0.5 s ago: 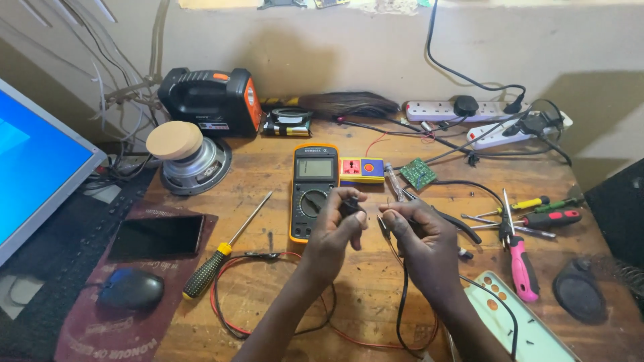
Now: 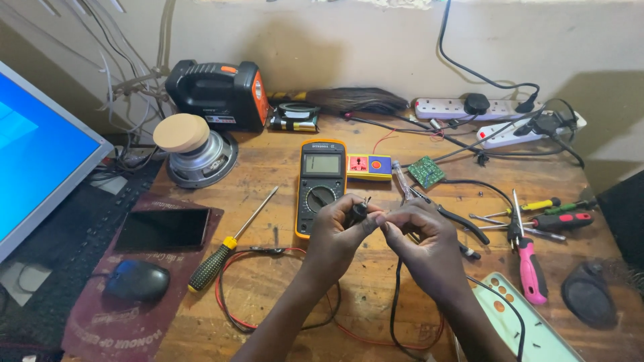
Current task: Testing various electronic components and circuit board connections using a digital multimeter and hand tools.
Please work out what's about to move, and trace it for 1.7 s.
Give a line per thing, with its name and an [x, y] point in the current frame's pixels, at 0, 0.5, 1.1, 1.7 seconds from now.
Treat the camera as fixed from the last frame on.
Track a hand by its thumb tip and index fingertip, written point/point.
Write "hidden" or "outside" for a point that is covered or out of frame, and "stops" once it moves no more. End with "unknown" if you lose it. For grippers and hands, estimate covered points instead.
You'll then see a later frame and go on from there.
left hand: [380, 215]/[378, 211] [384, 213]/[379, 221] [384, 221]/[378, 210] [378, 223]/[374, 229]
right hand: [383, 222]/[380, 216] [387, 220]/[394, 231] [389, 220]/[389, 213] [395, 221]/[396, 221]

